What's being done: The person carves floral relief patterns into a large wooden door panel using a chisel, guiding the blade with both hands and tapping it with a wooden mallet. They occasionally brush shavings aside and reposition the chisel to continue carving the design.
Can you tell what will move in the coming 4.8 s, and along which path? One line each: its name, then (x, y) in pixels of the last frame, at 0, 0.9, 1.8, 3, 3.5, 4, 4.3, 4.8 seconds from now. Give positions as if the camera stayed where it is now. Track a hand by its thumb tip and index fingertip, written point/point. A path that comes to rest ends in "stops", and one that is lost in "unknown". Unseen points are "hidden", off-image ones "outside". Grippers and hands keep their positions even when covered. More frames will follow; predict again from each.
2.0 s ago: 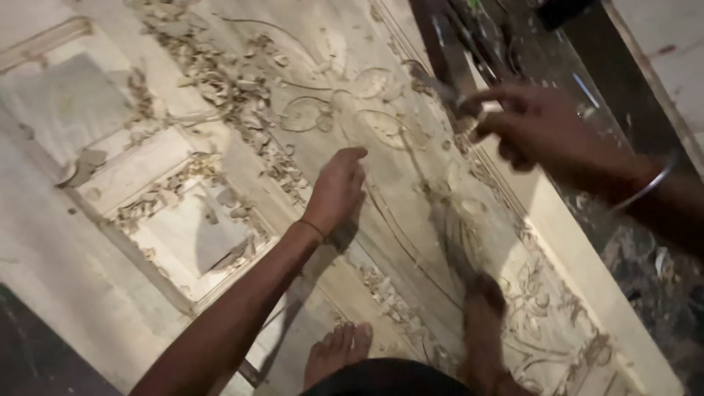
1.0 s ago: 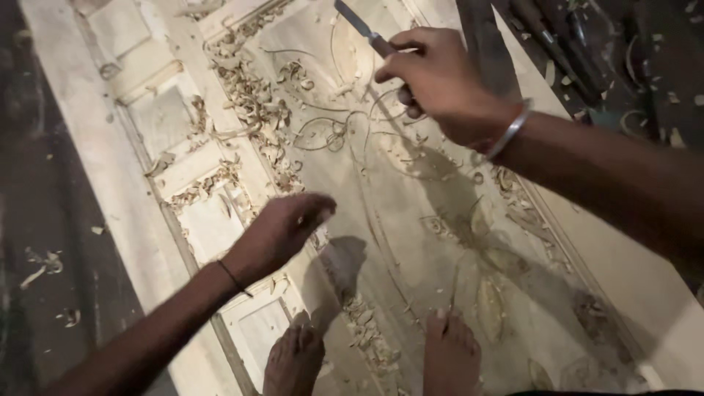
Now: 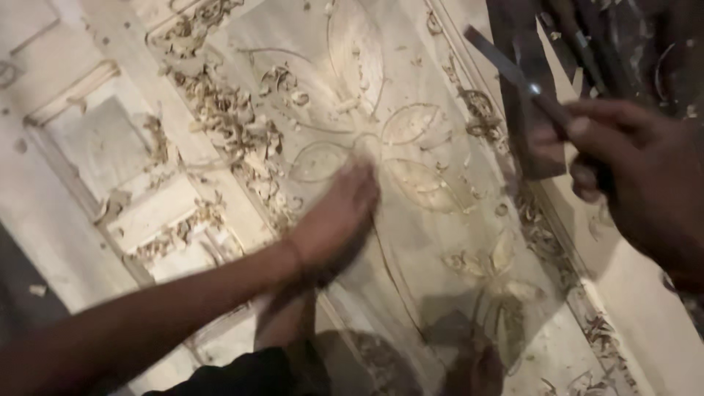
wood-handled steel chisel: (544, 101) (464, 90) (444, 40) (485, 123) (476, 121) (478, 115) (481, 124) (455, 98)
left hand: (376, 199)/(378, 181) (378, 112)/(381, 57) (456, 67)/(439, 68) (483, 143)/(478, 134) (478, 140)/(476, 130) (482, 132)/(478, 121) (481, 144)/(478, 137) (470, 108)/(459, 101)
right hand: (573, 126)/(557, 113) (533, 91)/(548, 90) outside/(489, 14) (438, 226)/(438, 219) (416, 275)/(421, 265) (416, 275)/(417, 259) (418, 274)/(417, 258) (415, 268)/(416, 257)

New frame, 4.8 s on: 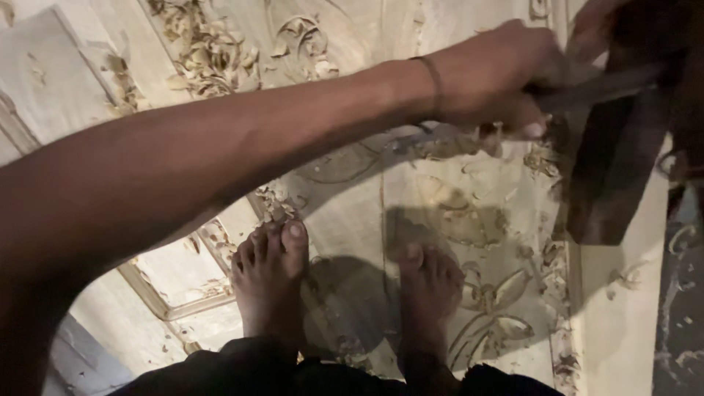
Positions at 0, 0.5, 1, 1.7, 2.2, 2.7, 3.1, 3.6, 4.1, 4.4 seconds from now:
wood-handled steel chisel: (533, 105) (550, 101) (546, 111) (529, 80) (522, 99) (508, 119) (506, 148) (497, 131) (498, 128) (496, 140)
left hand: (549, 126)/(537, 111) (554, 129)/(545, 117) (548, 136)/(539, 125) (532, 97)/(521, 94) (534, 122)/(527, 106) (520, 142)/(532, 115) (503, 169)/(525, 142) (505, 154)/(516, 134) (512, 155)/(527, 129) (502, 161)/(524, 141)
right hand: (412, 260)/(416, 250) (412, 256)/(417, 250) (413, 258)/(417, 248) (413, 265)/(419, 249) (420, 260)/(425, 251) (419, 259)/(425, 240) (610, 64)/(559, 73) outside (423, 243)/(429, 225) (414, 250)/(420, 235)

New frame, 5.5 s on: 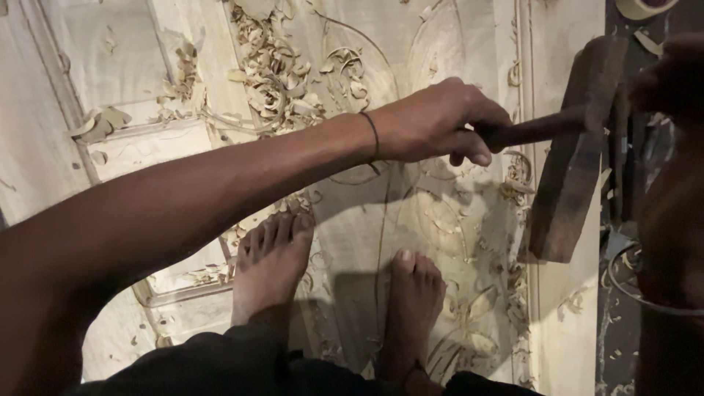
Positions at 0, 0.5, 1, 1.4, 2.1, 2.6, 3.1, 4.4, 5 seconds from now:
wood-handled steel chisel: (488, 139) (479, 178) (455, 184) (494, 148) (479, 157) (473, 152) (466, 168) (465, 154) (468, 125)
left hand: (491, 159)/(499, 145) (474, 193)/(493, 182) (463, 184)/(480, 194) (489, 170)/(501, 162) (477, 178)/(493, 160) (474, 174)/(491, 153) (465, 185)/(485, 164) (471, 178)/(489, 148) (460, 148)/(476, 129)
right hand: (398, 270)/(402, 258) (399, 270)/(404, 261) (482, 182)/(471, 148) outside/(623, 99) outside/(627, 109) outside/(618, 111) (394, 233)/(414, 223) (700, 126)/(615, 63) (668, 93)/(579, 39)

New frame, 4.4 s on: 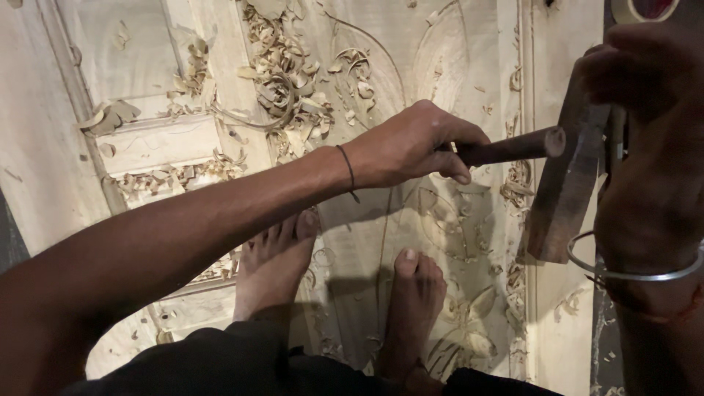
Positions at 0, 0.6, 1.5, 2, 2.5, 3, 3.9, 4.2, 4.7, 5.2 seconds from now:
wood-handled steel chisel: (469, 155) (472, 127) (498, 151) (479, 146) (449, 238) (433, 258) (450, 244) (453, 247) (455, 244) (454, 235)
left hand: (474, 178)/(491, 149) (464, 149)/(479, 131) (496, 169)/(500, 158) (485, 158)/(486, 152) (467, 243)/(478, 237) (415, 200)/(416, 217) (419, 191)/(423, 218) (420, 193)/(426, 217) (420, 192)/(424, 215) (419, 185)/(425, 209)
right hand: (697, 126)/(616, 68) (668, 94)/(583, 45) (399, 269)/(407, 260) (665, 104)/(608, 82) (449, 270)/(452, 254) (439, 286)/(435, 258) (464, 270)/(458, 244) (468, 268)/(461, 241) (468, 264)/(462, 239) (469, 258)/(462, 232)

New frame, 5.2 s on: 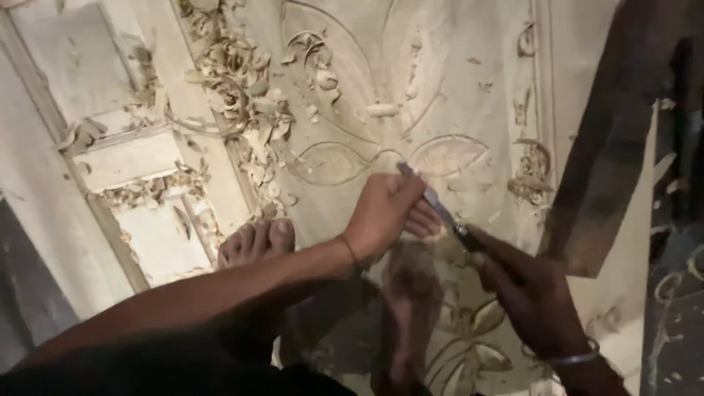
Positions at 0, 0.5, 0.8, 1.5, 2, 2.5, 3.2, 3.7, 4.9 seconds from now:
wood-handled steel chisel: (464, 234) (471, 229) (478, 228) (484, 222) (485, 212) (488, 204) (491, 199) (499, 194) (526, 165)
left hand: (421, 176)/(430, 204) (424, 174)/(433, 209) (425, 170)/(436, 202) (427, 170)/(437, 199) (426, 163)/(445, 197) (425, 162)/(441, 194) (426, 160)/(444, 190) (427, 160)/(446, 190) (396, 141)/(409, 139)
right hand: (481, 262)/(476, 229) (491, 258)/(483, 225) (495, 250)/(488, 221) (502, 242)/(494, 217) (509, 236)/(499, 208) (509, 226)/(500, 199) (525, 223)/(510, 197) (526, 213)/(511, 191) (560, 185)/(545, 161)

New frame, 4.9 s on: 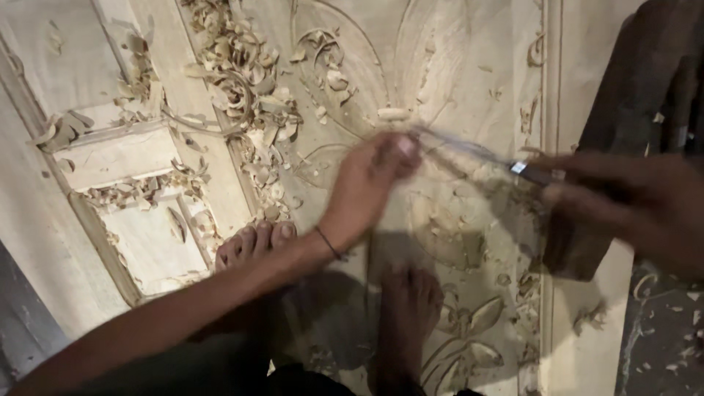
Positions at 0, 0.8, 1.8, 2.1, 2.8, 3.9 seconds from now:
wood-handled steel chisel: (524, 171) (459, 99) (445, 89) (442, 94) (470, 116) (480, 137)
left hand: (401, 144)/(411, 141) (465, 125)/(480, 106) (452, 109)/(447, 92) (451, 111)/(440, 96) (474, 133)/(467, 115) (482, 152)/(479, 142)
right hand: (557, 191)/(542, 167) (520, 78)/(526, 72) (390, 277)/(399, 275) (388, 273)/(398, 278) (386, 279)/(404, 279) (384, 276)/(395, 282)

